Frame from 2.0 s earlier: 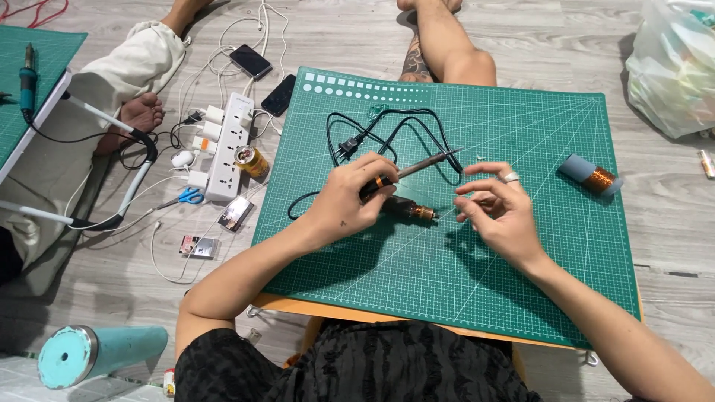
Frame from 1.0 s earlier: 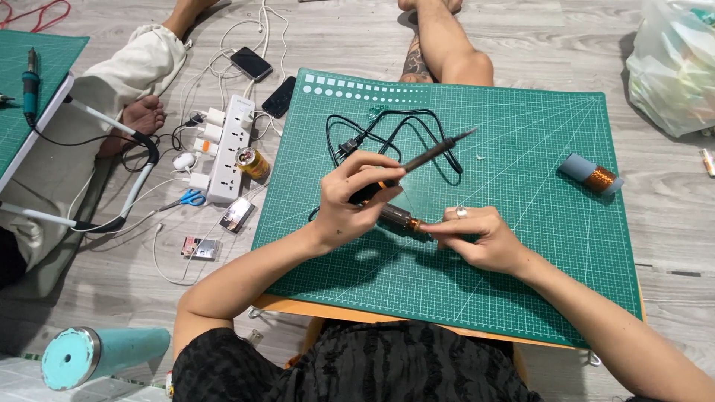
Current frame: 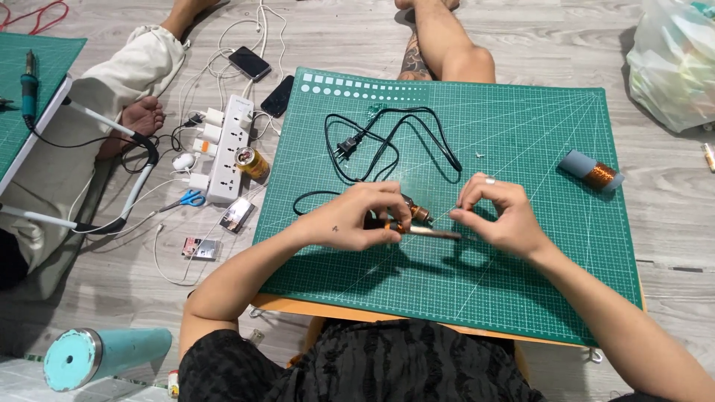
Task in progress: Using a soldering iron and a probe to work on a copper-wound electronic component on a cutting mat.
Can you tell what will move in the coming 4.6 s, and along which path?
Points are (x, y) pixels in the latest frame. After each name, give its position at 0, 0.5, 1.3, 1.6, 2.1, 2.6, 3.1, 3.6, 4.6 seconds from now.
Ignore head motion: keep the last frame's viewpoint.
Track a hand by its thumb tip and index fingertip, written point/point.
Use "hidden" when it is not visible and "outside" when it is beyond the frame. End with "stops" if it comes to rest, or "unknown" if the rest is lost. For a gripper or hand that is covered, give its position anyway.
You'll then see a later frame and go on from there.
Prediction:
black and orange soldering iron: (395, 227) (378, 195) (365, 179) (378, 183) (405, 259) (398, 246) (379, 202) (378, 190) (395, 261)
left hand: (402, 237)/(405, 228) (383, 203)/(385, 199) (372, 182)/(380, 182) (387, 183)/(399, 189) (409, 270)/(430, 213) (405, 253)/(411, 244) (384, 208)/(389, 208) (390, 189)/(397, 192) (398, 270)/(416, 250)
right hand: (450, 213)/(466, 221) (460, 204)/(462, 200) (452, 203)/(443, 200) (440, 219)/(431, 220) (447, 209)/(443, 206) (447, 206)/(446, 209) (453, 203)/(451, 201) (436, 221)/(429, 217) (435, 228)/(452, 229)

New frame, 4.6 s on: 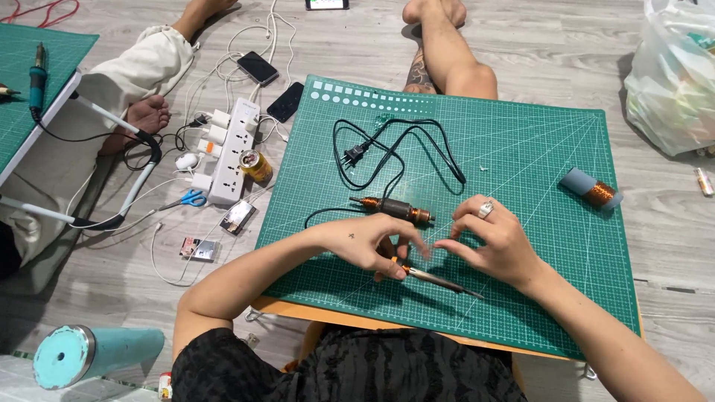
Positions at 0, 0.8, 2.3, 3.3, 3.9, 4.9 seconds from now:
black and orange soldering iron: (400, 267) (388, 216) (413, 264) (382, 187) (378, 192) (375, 206)
left hand: (403, 276)/(422, 257) (394, 223)/(397, 212) (415, 276)/(426, 259) (401, 191)/(397, 188) (391, 195)/(387, 189) (387, 214)/(391, 211)
right hand: (441, 237)/(457, 238) (464, 219)/(461, 219) (459, 215)/(463, 223) (446, 233)/(446, 237) (447, 235)/(446, 239) (461, 218)/(469, 224)

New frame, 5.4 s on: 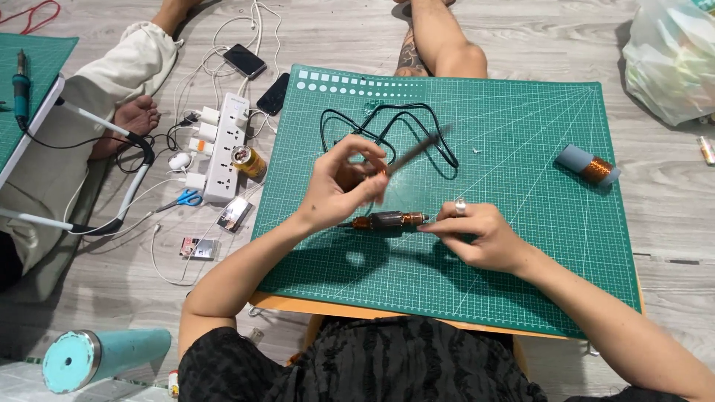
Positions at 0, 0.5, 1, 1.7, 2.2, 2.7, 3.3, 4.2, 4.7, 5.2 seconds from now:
black and orange soldering iron: (370, 180) (391, 258) (371, 179) (389, 259) (369, 195) (377, 189) (387, 251) (376, 187) (362, 160) (389, 254)
copper-wound motor armature: (385, 221) (389, 214) (389, 214) (389, 214) (389, 214) (389, 214) (392, 208) (392, 222) (392, 231) (397, 232)
left hand: (384, 179)/(384, 153) (399, 268)/(414, 256) (384, 178)/(390, 177) (393, 270)/(415, 253) (378, 204)/(384, 201) (392, 193)/(395, 193) (392, 256)/(420, 203) (394, 189)/(394, 183) (367, 151)/(369, 130) (393, 259)/(420, 238)
right hand: (437, 228)/(426, 234) (452, 199)/(450, 201) (447, 209)/(439, 212) (444, 206)/(444, 208) (451, 199)/(452, 202) (436, 224)/(432, 226) (440, 211)/(442, 212) (440, 215)/(431, 221) (446, 209)/(429, 211) (452, 193)/(451, 194)

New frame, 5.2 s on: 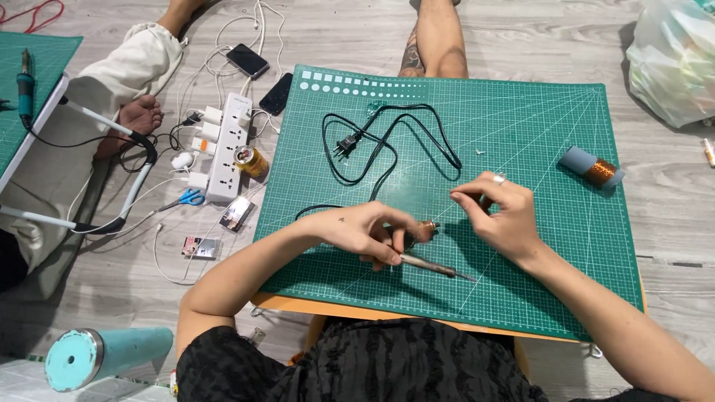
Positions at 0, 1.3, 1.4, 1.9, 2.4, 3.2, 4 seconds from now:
black and orange soldering iron: (391, 255) (391, 250) (392, 253) (378, 184) (390, 230) (387, 233) (386, 205)
copper-wound motor armature: (399, 232) (402, 229) (402, 229) (395, 226) stops
left hand: (395, 259)/(422, 239) (394, 255)/(419, 212) (395, 258)/(420, 220) (391, 186)/(394, 182) (401, 233)/(417, 205) (394, 238)/(399, 232) (405, 214)/(405, 211)
right hand: (455, 193)/(454, 194) (450, 202)/(446, 202) (450, 202)/(450, 204) (448, 218)/(438, 222) (457, 212)/(439, 212) (451, 202)/(444, 206) (444, 213)/(435, 216)

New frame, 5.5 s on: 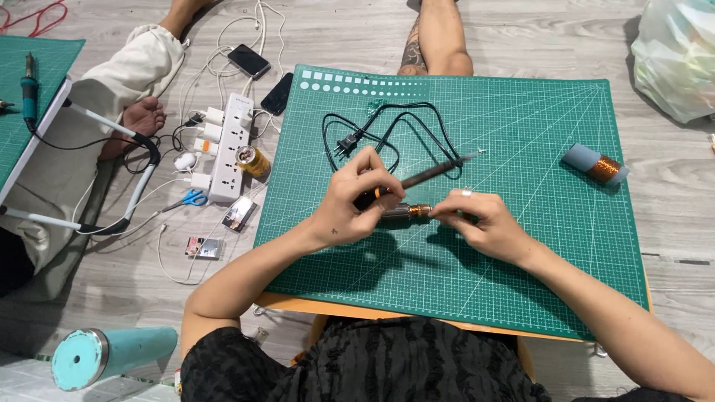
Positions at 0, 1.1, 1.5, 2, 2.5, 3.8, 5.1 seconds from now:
black and orange soldering iron: (380, 192) (388, 226) (375, 186) (396, 235) (387, 247) (371, 190) (393, 252)
left hand: (399, 193)/(402, 196) (395, 234)/(398, 226) (394, 191)/(394, 188) (405, 240)/(416, 215) (394, 256)/(402, 248) (388, 197)/(386, 193) (394, 258)/(421, 213)
right hand: (440, 214)/(428, 216) (449, 210)/(450, 213) (446, 212)/(442, 211) (448, 214)/(438, 208) (435, 221)/(444, 221) (442, 224)/(434, 218) (439, 218)/(434, 214)

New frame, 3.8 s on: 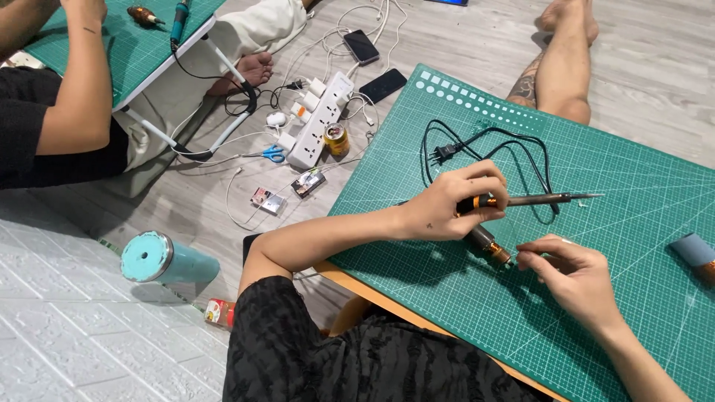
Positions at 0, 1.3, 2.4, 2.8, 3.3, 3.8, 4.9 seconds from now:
black and orange soldering iron: (480, 202) (473, 269) (464, 190) (483, 198) (488, 212) (489, 209) (468, 262)
copper-wound motor armature: (481, 239) (489, 236) (484, 261) (484, 261) (488, 255) (485, 262) (480, 268)
left hand: (495, 215)/(498, 211) (475, 276)/(515, 242) (467, 195)/(474, 196) (497, 200)/(505, 207) (502, 217)/(510, 224) (506, 213)/(517, 217) (468, 274)/(483, 269)
right hand: (526, 259)/(519, 252) (527, 253)/(523, 248) (548, 246)/(544, 243) (524, 253)/(524, 232) (516, 268)/(508, 252) (527, 259)/(507, 248) (524, 263)/(518, 256)

